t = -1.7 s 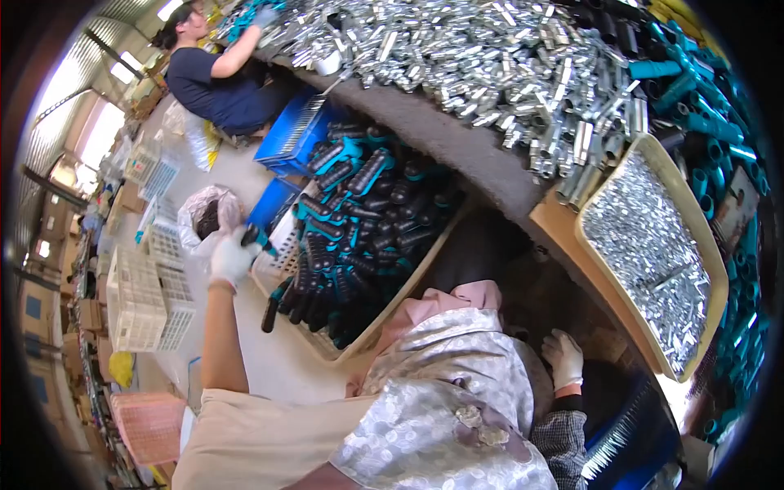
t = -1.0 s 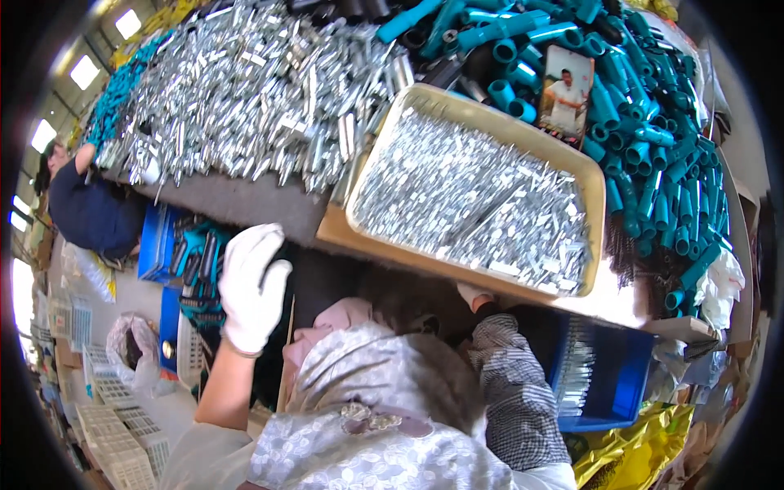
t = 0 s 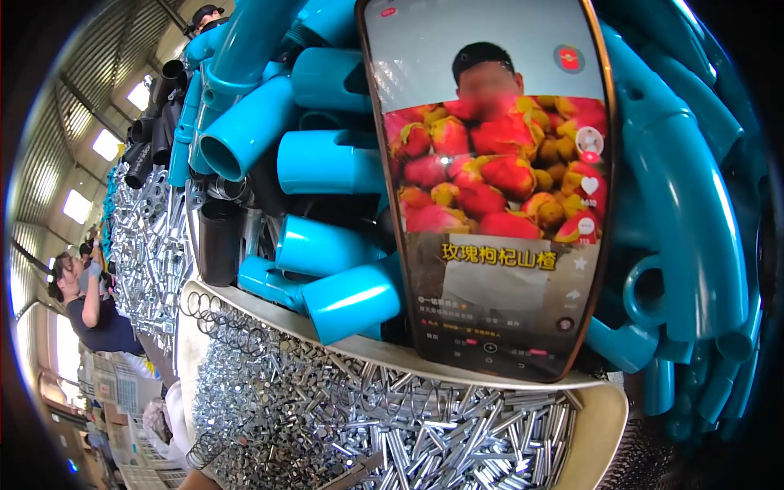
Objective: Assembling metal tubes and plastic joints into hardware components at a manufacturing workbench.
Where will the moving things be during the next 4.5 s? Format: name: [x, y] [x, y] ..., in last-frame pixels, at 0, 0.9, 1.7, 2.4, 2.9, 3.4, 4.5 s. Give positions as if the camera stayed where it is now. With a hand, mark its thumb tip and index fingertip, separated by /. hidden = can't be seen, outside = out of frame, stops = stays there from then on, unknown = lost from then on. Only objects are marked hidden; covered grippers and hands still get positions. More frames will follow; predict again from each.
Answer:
shiny metal tube: hidden hidden hidden hidden [218, 437] [244, 460] outside
left hand: [238, 378]/[228, 359] [207, 404]/[193, 385] [268, 473]/[224, 421] [243, 399]/[229, 368] [193, 446]/[185, 434] [228, 201]/[230, 182] outside
right hand: [416, 345]/[412, 344] outside outside outside [245, 439]/[238, 426] [236, 468]/[242, 448] outside

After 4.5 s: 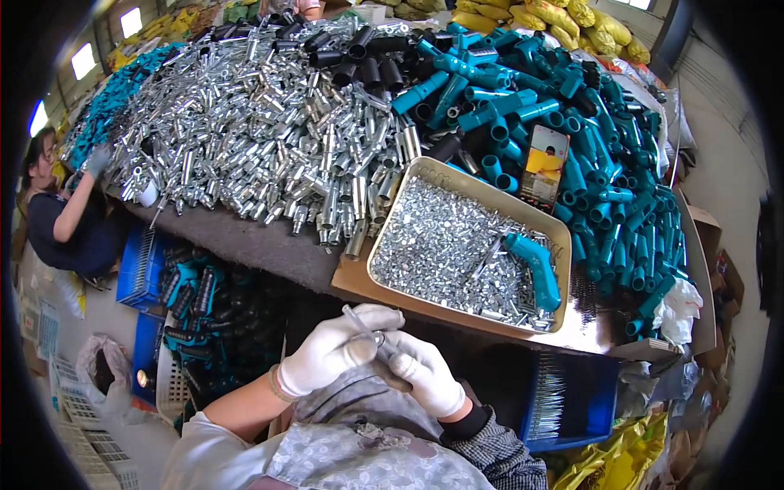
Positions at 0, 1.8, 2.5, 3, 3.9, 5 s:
shiny metal tube: [385, 348] [440, 401] [439, 385] [387, 356] [395, 394] [412, 388]
narrow metal nozzle stem: [356, 322] [424, 401] [417, 393] [361, 370] [364, 396] [375, 389]
thin metal valve rod: hidden hidden [481, 393] [420, 385] [452, 389] [464, 384]
left hand: [379, 348]/[394, 326] [437, 413]/[444, 395] [428, 404]/[434, 374] [385, 379]/[381, 346] [389, 408]/[395, 383] [399, 403]/[405, 380]
right hand: [393, 353]/[368, 350] [540, 346]/[541, 339] [501, 394]/[502, 386] [418, 392]/[414, 383] [452, 400]/[451, 387] [457, 393]/[462, 379]

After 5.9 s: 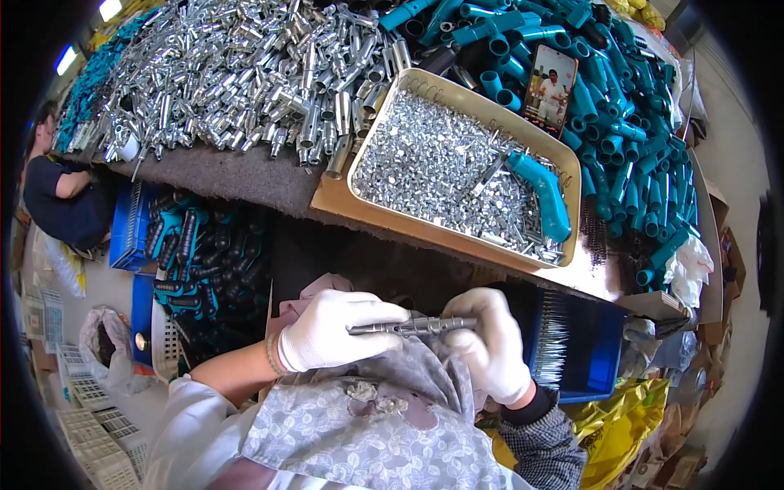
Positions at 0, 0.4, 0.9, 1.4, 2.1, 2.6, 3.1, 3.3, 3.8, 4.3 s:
teal slotted plastic barrel: [489, 27] [489, 27] [489, 27] [489, 27] [496, 26] [493, 28] [470, 321] [449, 342] [405, 360] [435, 322]
shiny metal tube: [412, 327] [408, 312] [404, 296] [412, 286] [406, 288] [390, 278] [393, 321] [381, 332] hidden hidden
narrow metal nozzle stem: [370, 328] [371, 318] [373, 302] [379, 295] [370, 294] [352, 290] [367, 324] [359, 332] hidden hidden
thin metal valve rod: [457, 323] [436, 310] hidden hidden hidden hidden hidden hidden hidden hidden
left hand: [395, 345]/[402, 320] [395, 329]/[398, 301] [394, 314]/[396, 290] [400, 309]/[399, 280] [394, 308]/[394, 277] [380, 302]/[377, 268] [400, 336]/[408, 308] [388, 351]/[394, 317] [404, 378]/[418, 337] [421, 343]/[436, 301]
right hand: [449, 334]/[461, 309] [441, 340]/[434, 310] [532, 245]/[528, 222] [544, 96]/[555, 78] [507, 52]/[501, 50] [506, 57]/[502, 36] [485, 344]/[472, 303] [467, 351]/[456, 331] [415, 357]/[406, 319] [527, 237]/[532, 239]

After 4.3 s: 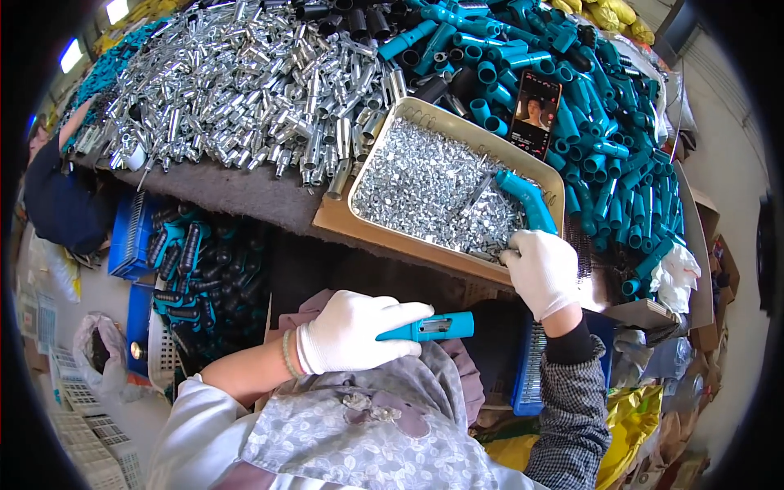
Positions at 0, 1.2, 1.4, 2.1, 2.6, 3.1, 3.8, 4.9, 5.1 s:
teal slotted plastic barrel: [426, 328] [399, 310] [411, 324] [400, 278] [412, 288] [399, 303] [406, 283] [401, 231] [399, 227]
left hand: [414, 349]/[427, 310] [401, 330]/[402, 299] [400, 341]/[415, 312] [390, 305]/[391, 263] [386, 304]/[408, 243] [386, 306]/[422, 253] [391, 310]/[396, 268] [388, 245]/[396, 226] [389, 246]/[401, 225]
right hand: [513, 251]/[517, 252] [418, 319]/[424, 307] [417, 340]/[420, 315] [436, 181]/[441, 182] [429, 248]/[432, 246] [406, 296]/[414, 280] [510, 170]/[515, 160] [435, 188]/[440, 186] [436, 219]/[436, 209]

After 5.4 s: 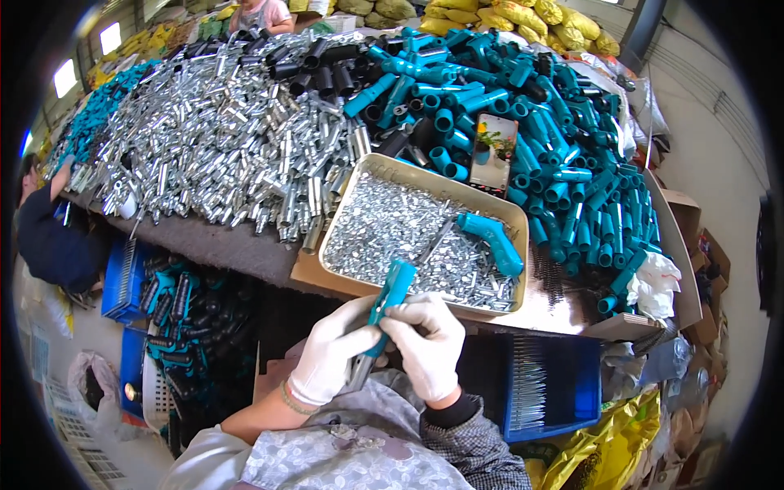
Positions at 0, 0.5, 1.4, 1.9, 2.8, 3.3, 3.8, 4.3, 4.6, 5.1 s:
teal slotted plastic barrel: [388, 305] [401, 328] [333, 309] [395, 356] [373, 376] [386, 375] [385, 367] [374, 363] stops
black grip sleeve: [393, 145] [393, 145] [394, 144] [443, 306] [391, 370] [404, 369] [407, 359] [397, 354] stops
shiny metal tube: [359, 372] [340, 372] [307, 370] [344, 400] hidden hidden hidden hidden hidden hidden
left hand: [376, 330]/[384, 298] [381, 363]/[389, 329] [315, 325]/[343, 312] [379, 368]/[393, 355] [396, 397]/[393, 355] [406, 396]/[405, 356] [406, 388]/[404, 345] [400, 383]/[397, 339] stops
right hand: [384, 322]/[389, 317] [380, 342]/[389, 319] [401, 155]/[404, 136] [465, 312]/[445, 277] [541, 283]/[541, 279] [532, 263]/[537, 265] [536, 269]/[540, 268] [531, 266]/[539, 269] [539, 262]/[545, 265] [530, 266]/[539, 270]

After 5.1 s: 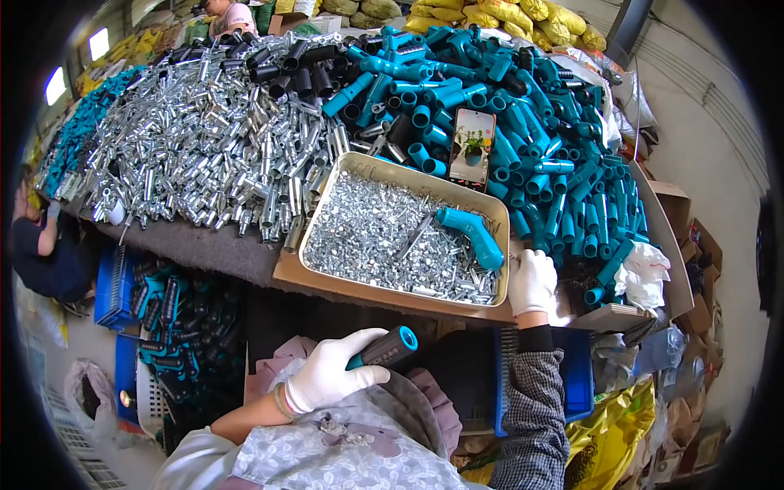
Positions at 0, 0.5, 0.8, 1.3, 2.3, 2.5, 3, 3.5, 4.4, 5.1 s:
teal angled pistol-grip handle: [474, 230] [474, 230] [474, 230] [473, 229] [440, 366] [432, 370] [422, 390] [413, 392] [410, 383] [380, 337]
teal slotted plastic barrel: [363, 359] [361, 357] [359, 347] [355, 353] [334, 368] [323, 375] [319, 378] [310, 356] [303, 334] hidden
black grip sleeve: [387, 349] [386, 346] [385, 337] [383, 344] [364, 366] [352, 380] [353, 382] [350, 369] [339, 345] [314, 349]
long dark coil spring: hidden [521, 262] [425, 329] [429, 327] hidden hidden hidden hidden hidden hidden
left hand: [387, 376]/[384, 333] [387, 374]/[383, 330] [385, 365]/[383, 319] [386, 378]/[386, 323] [354, 392]/[361, 350] [338, 400]/[358, 375] [338, 407]/[350, 369] [317, 355]/[352, 332] [311, 327]/[316, 318] [334, 363]/[323, 341]
right hand: [515, 259]/[524, 263] [531, 255]/[534, 254] [440, 326]/[437, 319] [481, 230]/[497, 224] [431, 383]/[426, 338] [416, 397]/[390, 382] [404, 404]/[388, 370] [406, 403]/[375, 368] [408, 346]/[374, 341] [445, 344]/[415, 332]

